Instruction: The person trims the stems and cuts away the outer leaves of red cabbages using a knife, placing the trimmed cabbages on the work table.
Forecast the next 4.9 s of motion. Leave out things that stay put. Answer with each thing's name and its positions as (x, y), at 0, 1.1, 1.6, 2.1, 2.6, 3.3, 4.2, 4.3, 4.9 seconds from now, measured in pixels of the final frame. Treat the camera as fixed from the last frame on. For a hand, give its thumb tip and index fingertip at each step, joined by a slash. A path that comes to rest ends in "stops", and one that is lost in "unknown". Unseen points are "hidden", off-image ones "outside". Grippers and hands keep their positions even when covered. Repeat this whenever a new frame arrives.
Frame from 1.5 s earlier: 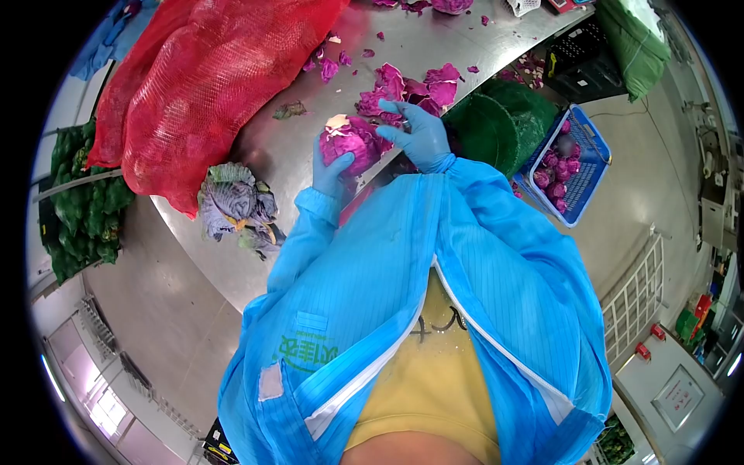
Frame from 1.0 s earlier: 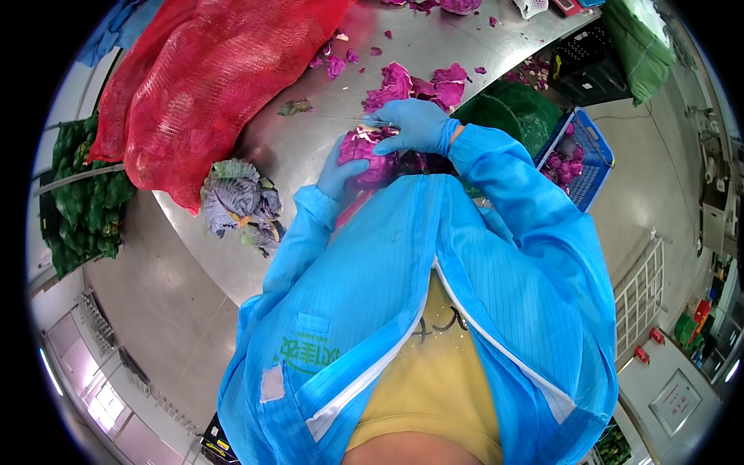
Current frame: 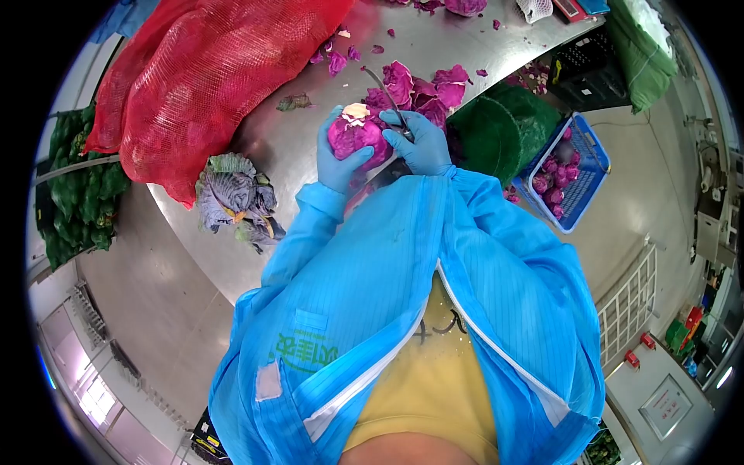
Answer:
curved knife: (392, 102) (424, 110) (441, 113) (392, 102) (395, 104) (396, 103) (402, 112) (405, 111) (433, 115)
left hand: (373, 152)/(342, 110) (376, 153)/(345, 108) (382, 148)/(346, 109) (355, 143)/(348, 110) (348, 144)/(352, 114) (333, 138)/(354, 119) (342, 147)/(372, 131) (343, 147)/(371, 133) (362, 142)/(358, 108)
right hand: (384, 136)/(386, 116) (399, 123)/(401, 123) (408, 113)/(409, 118) (381, 133)/(380, 111) (382, 132)/(384, 116) (375, 132)/(380, 106) (378, 139)/(380, 128) (380, 140)/(383, 129) (402, 126)/(406, 120)

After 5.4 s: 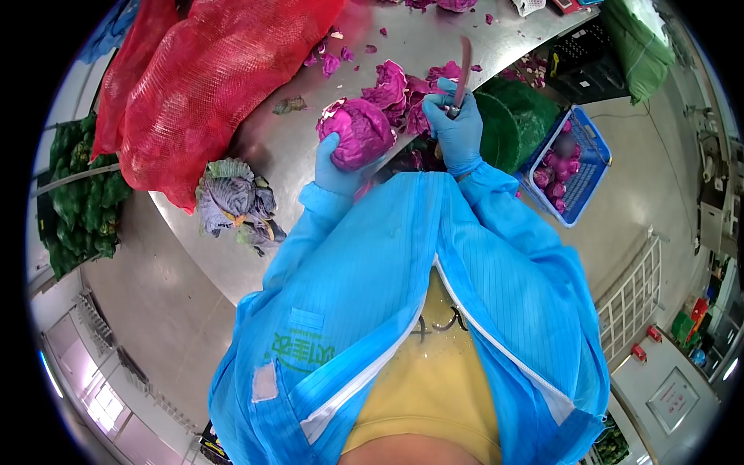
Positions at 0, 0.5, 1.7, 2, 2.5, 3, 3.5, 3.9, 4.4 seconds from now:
peeled red cabbage: (356, 133) (367, 130) (383, 138) (366, 136) (361, 125) (377, 139) (390, 145) (396, 147) (399, 153)
curved knife: (459, 91) (441, 109) (423, 115) (469, 96) (473, 147) (452, 129) (418, 138) (420, 140) (502, 122)
left hand: (337, 134)/(356, 115) (387, 155)/(346, 104) (394, 167)/(362, 116) (376, 145)/(352, 114) (341, 121)/(365, 110) (363, 138)/(374, 115) (403, 167)/(385, 106) (409, 172)/(387, 107) (405, 193)/(384, 121)
right hand: (428, 102)/(439, 91) (420, 132)/(423, 115) (404, 113)/(407, 109) (447, 116)/(457, 108) (460, 165)/(454, 162) (460, 139)/(452, 140) (433, 151)/(450, 143) (434, 152)/(452, 146) (512, 140)/(522, 139)

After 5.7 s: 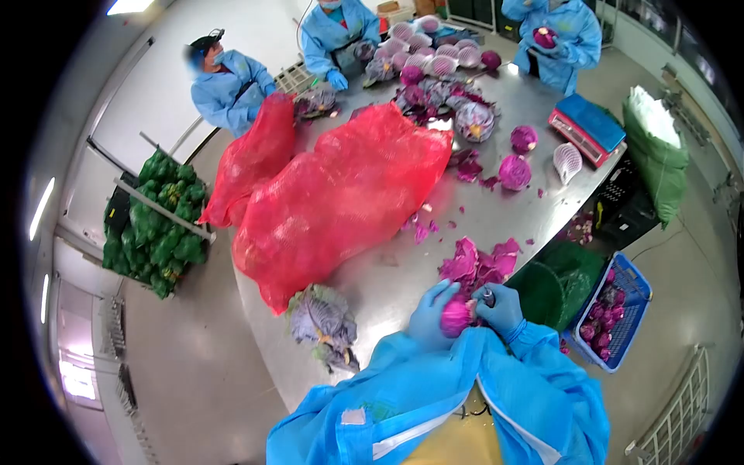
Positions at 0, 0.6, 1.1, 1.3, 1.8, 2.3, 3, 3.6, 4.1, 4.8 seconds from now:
peeled red cabbage: (458, 315) (452, 314) (463, 313) (488, 311) (534, 304) (517, 310) (499, 292) (495, 288) (508, 288) (520, 280)
curved knife: (487, 295) (471, 283) (482, 288) (499, 272) (548, 277) (530, 288) (515, 269) (502, 265) (529, 266) (544, 248)
left hand: (471, 335)/(456, 287) (456, 334)/(453, 284) (469, 333)/(455, 283) (493, 332)/(482, 282) (530, 326)/(526, 275) (518, 326)/(501, 283) (502, 312)/(493, 262) (502, 312)/(480, 265) (510, 312)/(492, 263) (523, 304)/(500, 252)
right hand: (478, 304)/(481, 299) (460, 311)/(472, 300) (464, 308)/(479, 294) (489, 306)/(502, 295) (538, 296)/(541, 288) (521, 300)/(519, 298) (509, 290)/(510, 276) (504, 293)/(508, 276) (520, 269)/(520, 268) (534, 275)/(533, 260)

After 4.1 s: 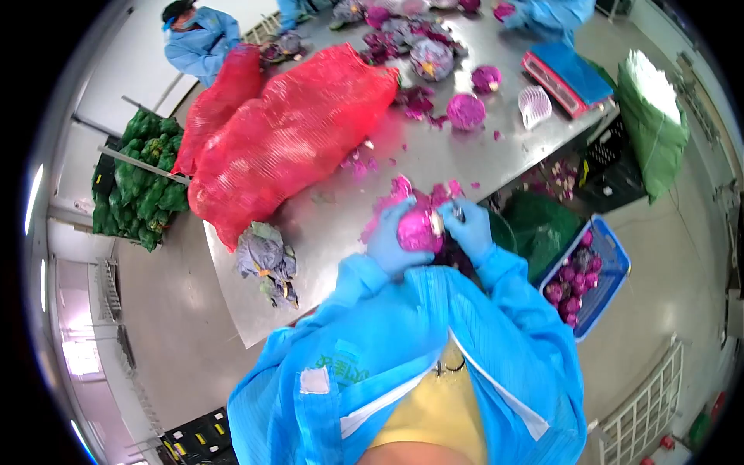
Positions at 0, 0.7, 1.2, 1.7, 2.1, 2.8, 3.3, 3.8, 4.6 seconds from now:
peeled red cabbage: (420, 230) (424, 223) (417, 226) (418, 237) (416, 244) (430, 230) (425, 168) (439, 92) (455, 83)
curved knife: (456, 209) (464, 189) (443, 200) (439, 213) (469, 194) (445, 209) (508, 206) (509, 262) (491, 245)
left hand: (427, 257)/(410, 203) (433, 250)/(411, 191) (427, 249)/(406, 193) (423, 258)/(407, 205) (417, 266)/(409, 206) (429, 258)/(424, 202) (428, 167)/(428, 157) (438, 77)/(435, 90) (439, 141)/(437, 117)
right hand: (442, 211)/(447, 211) (446, 218)/(452, 203) (431, 230)/(445, 204) (445, 229)/(448, 216) (448, 218)/(449, 205) (433, 233)/(448, 221) (488, 222)/(491, 220) (501, 259)/(499, 262) (477, 249)/(475, 251)

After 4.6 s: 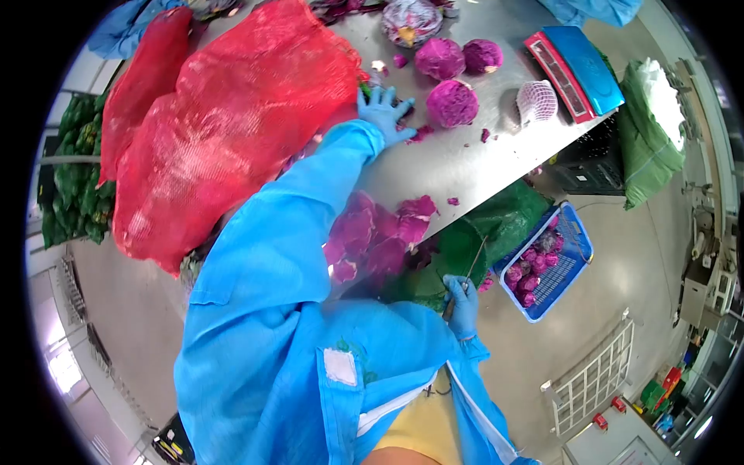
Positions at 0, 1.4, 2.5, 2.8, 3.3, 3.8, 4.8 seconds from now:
curved knife: (467, 277) (357, 177) (441, 255) (467, 252) (471, 272) (455, 266) (455, 242)
pile of purple cabbage leaves: (377, 235) (368, 224) (410, 254) hidden hidden hidden hidden
left hand: (411, 134)/(411, 100) (340, 210)/(318, 147) (416, 304)/(440, 274) (328, 267)/(301, 256) (446, 292)/(456, 277) (251, 268)/(210, 283) (204, 272)/(183, 280)
right hand: (452, 281)/(449, 280) (369, 195)/(367, 169) (438, 267)/(444, 251) (457, 265)/(461, 252) (468, 275)/(469, 263) (452, 267)/(454, 249) (428, 258)/(434, 236)

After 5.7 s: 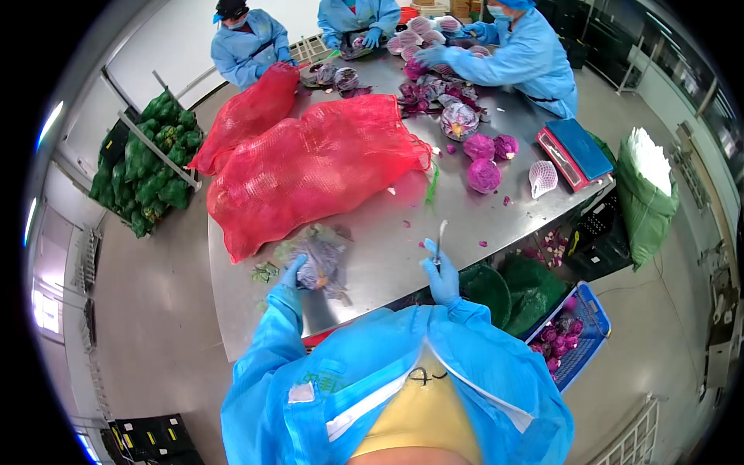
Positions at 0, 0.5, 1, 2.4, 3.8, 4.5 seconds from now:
leafy red cabbage: (316, 259) (418, 258) (428, 248) (442, 260) (451, 261) (449, 265)
curved knife: (438, 248) (445, 253) (458, 265) (456, 254) hidden hidden
left hand: (302, 256)/(304, 258) (410, 243)/(422, 255) (411, 269)/(399, 248) (445, 251)/(453, 249) (459, 272)/(457, 237) (454, 284)/(451, 248)
right hand: (427, 262)/(431, 246) (427, 270)/(447, 250) (447, 268)/(455, 254) (439, 268)/(455, 234) (479, 257)/(480, 258) (475, 274)/(475, 280)

